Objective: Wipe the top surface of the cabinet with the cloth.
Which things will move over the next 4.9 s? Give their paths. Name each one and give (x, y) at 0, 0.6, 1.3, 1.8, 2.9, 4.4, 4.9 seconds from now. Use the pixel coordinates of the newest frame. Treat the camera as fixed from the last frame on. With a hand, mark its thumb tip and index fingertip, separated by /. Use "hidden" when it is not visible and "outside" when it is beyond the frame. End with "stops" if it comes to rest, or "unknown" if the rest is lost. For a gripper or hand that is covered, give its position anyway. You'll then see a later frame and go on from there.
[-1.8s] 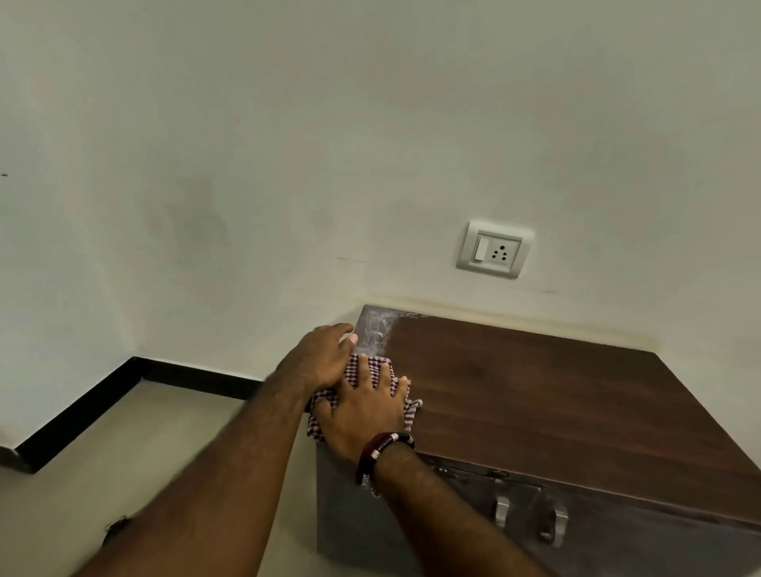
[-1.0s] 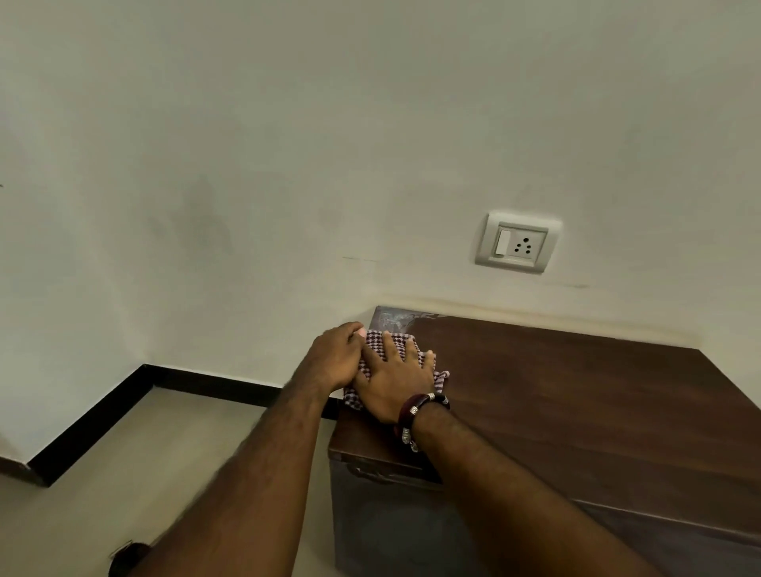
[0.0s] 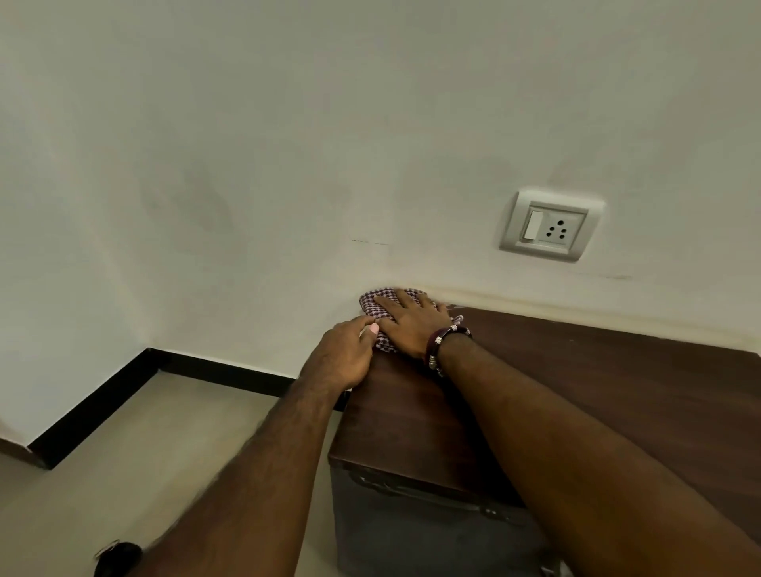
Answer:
checkered cloth: (396, 313) (440, 320) (435, 321) (402, 312) (396, 428) outside outside
left hand: (372, 324)/(375, 318) (390, 322)/(386, 314) (376, 326)/(376, 319) (359, 323)/(366, 331) (376, 353)/(375, 350) (593, 419)/(582, 394) (594, 411)/(582, 385)
right hand: (377, 316)/(379, 293) (423, 323)/(426, 297) (413, 323)/(421, 299) (376, 313)/(394, 294) (343, 437)/(364, 392) (751, 513)/(735, 448) outside

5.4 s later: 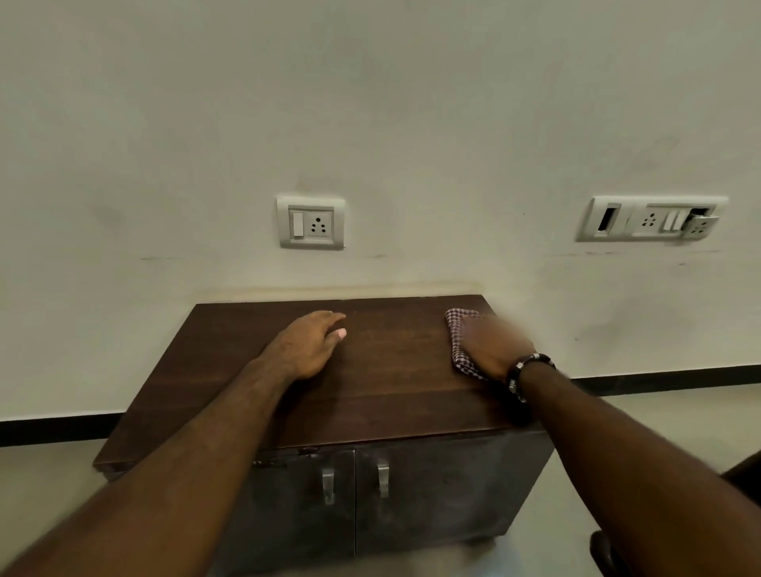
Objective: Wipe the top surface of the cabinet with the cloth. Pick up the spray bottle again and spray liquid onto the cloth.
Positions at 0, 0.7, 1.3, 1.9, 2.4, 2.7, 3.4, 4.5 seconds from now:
checkered cloth: (474, 341) (453, 309) (369, 330) (351, 380) (384, 343) (392, 315) (534, 241) outside
left hand: (341, 330)/(341, 314) (301, 314)/(302, 302) (309, 317)/(310, 306) (318, 340)/(325, 331) (373, 318)/(363, 295) (380, 265)/(365, 246) (521, 206)/(533, 217) outside
right hand: (463, 336)/(468, 315) (440, 301)/(455, 292) (343, 328)/(341, 312) (359, 363)/(340, 366) (405, 307)/(380, 299) (423, 270)/(395, 281) (576, 204)/(565, 187) unknown

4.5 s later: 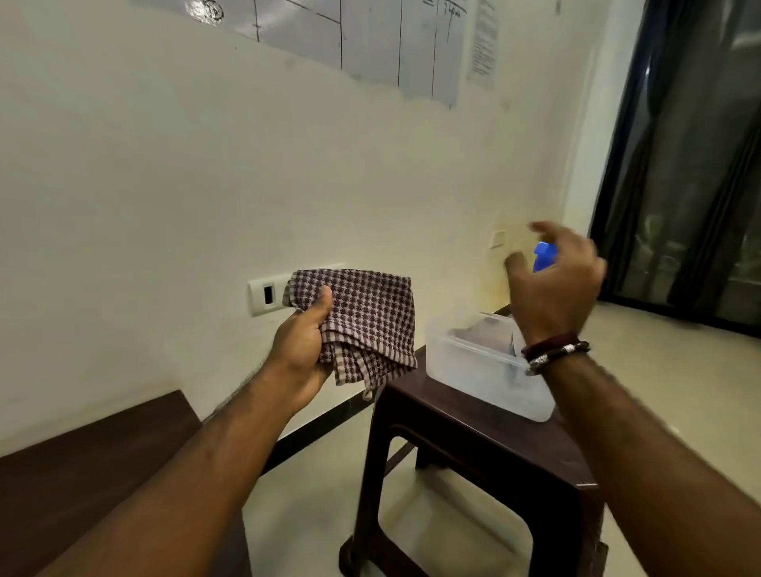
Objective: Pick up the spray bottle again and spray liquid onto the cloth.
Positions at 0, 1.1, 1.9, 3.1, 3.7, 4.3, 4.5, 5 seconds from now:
checkered cloth: (360, 324) (325, 317) (59, 323) outside outside (112, 323) (208, 305) (356, 272)
clear spray bottle with blue nozzle: (533, 327) (487, 280) (166, 369) outside outside (208, 375) (314, 333) (495, 257)
left hand: (329, 292)/(351, 297) (288, 288)/(314, 291) outside/(62, 288) outside outside (48, 298)/(92, 294) (162, 282)/(192, 279) (325, 244)/(347, 248)
right hand: (521, 251)/(534, 225) (470, 223)/(500, 200) (139, 261)/(130, 238) outside outside (194, 261)/(203, 252) (303, 223)/(306, 215) (502, 145)/(498, 148)

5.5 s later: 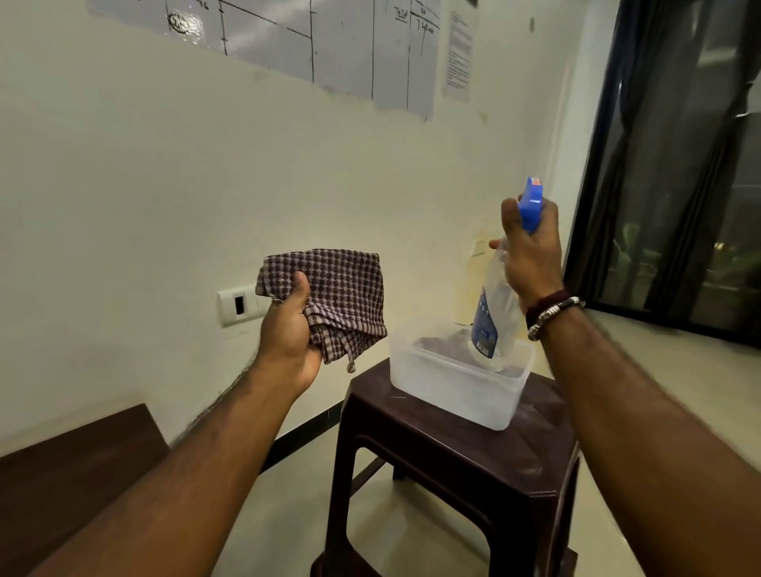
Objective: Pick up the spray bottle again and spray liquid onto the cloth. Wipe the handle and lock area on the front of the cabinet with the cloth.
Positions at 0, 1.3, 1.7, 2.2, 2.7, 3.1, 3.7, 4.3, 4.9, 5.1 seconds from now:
checkered cloth: (333, 301) (300, 281) (199, 295) outside outside outside outside outside outside outside
clear spray bottle with blue nozzle: (503, 285) (504, 321) (504, 321) hidden hidden hidden hidden hidden hidden hidden
left hand: (303, 273)/(327, 278) (265, 252)/(290, 253) (145, 258)/(189, 262) outside outside outside outside outside outside outside
right hand: (505, 199)/(515, 203) (400, 214)/(435, 165) (206, 253)/(241, 231) outside outside outside outside outside outside outside

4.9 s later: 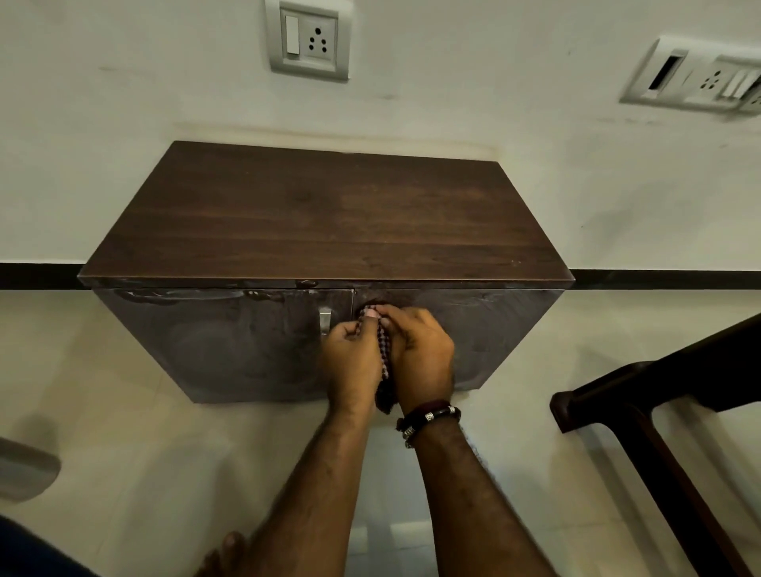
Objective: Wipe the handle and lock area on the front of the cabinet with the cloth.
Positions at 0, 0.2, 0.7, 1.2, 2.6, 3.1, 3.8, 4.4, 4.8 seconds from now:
checkered cloth: (383, 350) (379, 343) (376, 361) (376, 339) (344, 350) (370, 349) (378, 324) (330, 326) (318, 321)
left hand: (369, 310)/(374, 325) (371, 309)/(367, 317) (365, 333)/(357, 334) (366, 333)/(355, 325) (374, 347)/(361, 333) (380, 350)/(370, 341) (375, 317)/(368, 311) (329, 317)/(321, 323) (318, 310)/(314, 320)
right hand: (393, 320)/(379, 305) (390, 321)/(383, 306) (385, 349)/(380, 336) (387, 341)/(381, 330) (377, 357)/(381, 347) (385, 348)/(387, 337) (386, 322)/(387, 313) (343, 326)/(338, 315) (326, 319)/(328, 308)

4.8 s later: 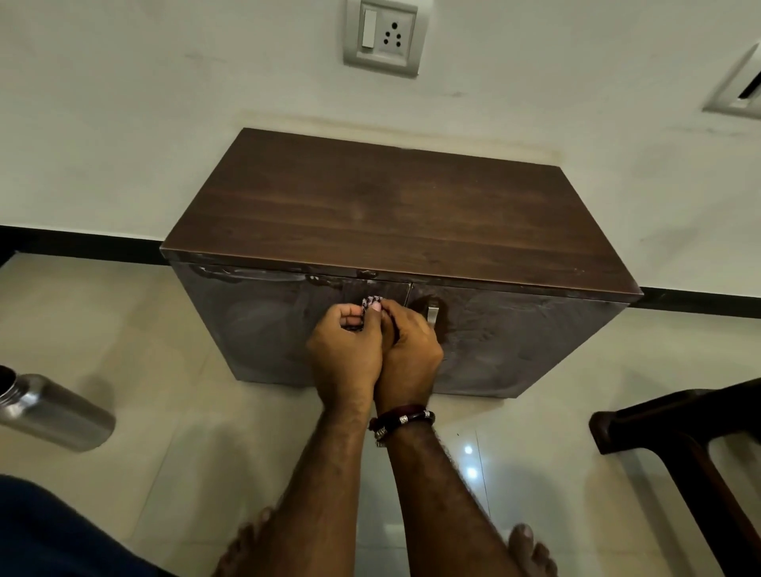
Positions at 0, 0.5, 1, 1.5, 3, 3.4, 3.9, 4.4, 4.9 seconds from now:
checkered cloth: (372, 312) (372, 322) (374, 323) (372, 327) (372, 321) (354, 333) (328, 331) (365, 339) (375, 357)
left hand: (372, 301)/(367, 310) (362, 302)/(364, 312) (355, 312)/(361, 314) (365, 307)/(357, 312) (366, 323)/(361, 318) (367, 337)/(362, 332) (355, 331)/(357, 325) (374, 342)/(361, 331) (372, 327)/(371, 316)
right hand: (381, 310)/(382, 300) (385, 314)/(377, 299) (370, 318)/(359, 308) (384, 320)/(379, 306) (378, 336)/(376, 325) (378, 345)/(378, 338) (364, 341)/(376, 343) (379, 346)/(385, 339) (376, 353)/(384, 337)

